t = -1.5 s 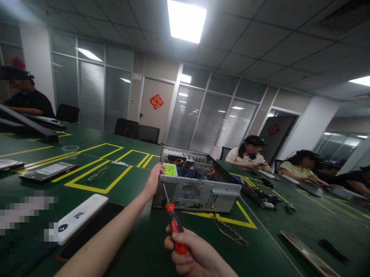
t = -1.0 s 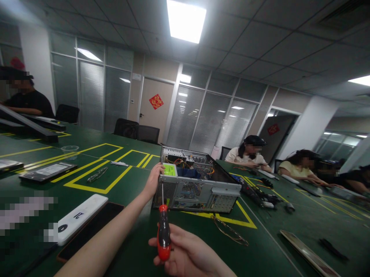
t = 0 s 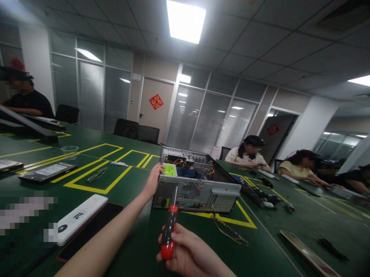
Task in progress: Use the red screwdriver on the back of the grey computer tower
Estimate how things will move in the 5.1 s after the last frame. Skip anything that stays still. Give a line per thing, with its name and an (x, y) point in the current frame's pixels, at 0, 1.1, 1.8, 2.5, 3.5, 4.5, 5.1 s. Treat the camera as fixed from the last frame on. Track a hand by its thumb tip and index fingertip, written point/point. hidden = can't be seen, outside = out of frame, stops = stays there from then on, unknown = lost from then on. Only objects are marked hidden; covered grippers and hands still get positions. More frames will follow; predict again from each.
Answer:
red and black screwdriver: (171, 224) (180, 223) (183, 224) (186, 223) (184, 224) (172, 223) (173, 224)
right hand: (172, 234)/(166, 229) (184, 216)/(172, 220) (186, 216)/(177, 219) (189, 215)/(179, 219) (187, 215)/(178, 221) (174, 218)/(167, 221) (174, 220)/(168, 222)

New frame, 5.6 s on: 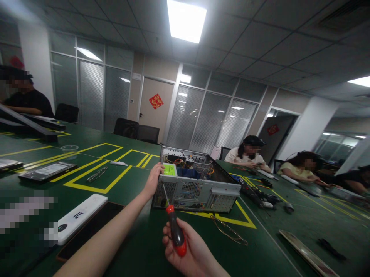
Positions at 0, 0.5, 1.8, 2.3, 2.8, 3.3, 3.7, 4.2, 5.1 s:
red and black screwdriver: (174, 223) (172, 221) (173, 222) (172, 221) (173, 222) (172, 222) (172, 222) (175, 222) (155, 248)
right hand: (175, 217)/(168, 223) (174, 217)/(168, 228) (174, 222)/(167, 229) (173, 221)/(168, 229) (175, 218)/(168, 228) (176, 217)/(166, 226) (175, 218)/(167, 226) (175, 217)/(173, 225) (157, 241)/(150, 256)

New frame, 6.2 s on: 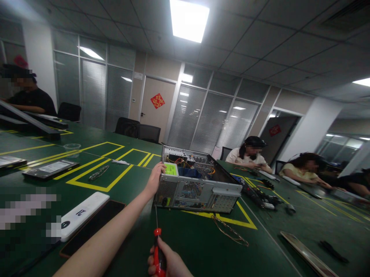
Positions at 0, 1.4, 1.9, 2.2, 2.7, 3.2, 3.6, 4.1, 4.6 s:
red and black screwdriver: (158, 245) (155, 242) (147, 242) (155, 242) (147, 244) (150, 242) (154, 242) (148, 244) (153, 242)
right hand: (161, 237)/(152, 251) (153, 254)/(148, 249) outside/(139, 250) (151, 258)/(145, 257) outside/(138, 255) (148, 268)/(137, 259) (151, 262)/(144, 263) outside/(138, 256) (148, 265)/(143, 258)

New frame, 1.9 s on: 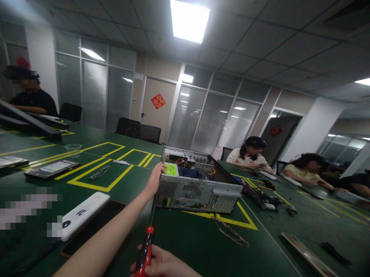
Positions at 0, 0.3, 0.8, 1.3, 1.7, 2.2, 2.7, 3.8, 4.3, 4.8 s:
red and black screwdriver: (147, 242) (155, 242) (148, 244) (150, 242) (154, 242) (148, 244) (153, 243) (151, 250) (156, 245) (157, 243)
right hand: outside/(139, 250) (151, 259)/(145, 257) outside/(138, 255) (148, 269)/(137, 259) (151, 262)/(144, 263) outside/(138, 257) (148, 265)/(143, 258) (148, 273)/(143, 260) (156, 253)/(144, 256) (157, 248)/(147, 251)

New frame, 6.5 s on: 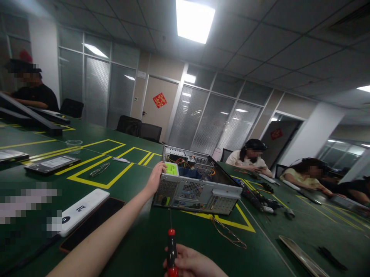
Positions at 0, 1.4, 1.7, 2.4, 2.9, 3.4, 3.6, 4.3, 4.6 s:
red and black screwdriver: (172, 244) (173, 245) (168, 244) (172, 245) (170, 247) (161, 244) stops
right hand: (177, 261)/(167, 251) (176, 264)/(164, 252) (174, 271)/(163, 252) (175, 264)/(164, 251) (174, 272)/(166, 253) (169, 270)/(155, 253) (167, 268)/(154, 251) (168, 266)/(154, 251) (168, 265)/(155, 251)

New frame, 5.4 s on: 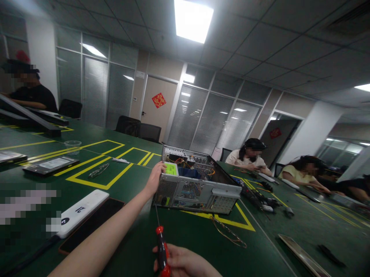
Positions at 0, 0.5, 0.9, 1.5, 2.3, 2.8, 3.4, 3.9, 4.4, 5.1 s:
right hand: (169, 267)/(155, 250) (162, 264)/(154, 251) (161, 264)/(152, 254) (165, 249)/(157, 248) (167, 248)/(161, 251) (167, 235)/(156, 249) (168, 234)/(156, 247) (165, 238)/(156, 251) (165, 243)/(158, 251) (166, 248)/(160, 246)

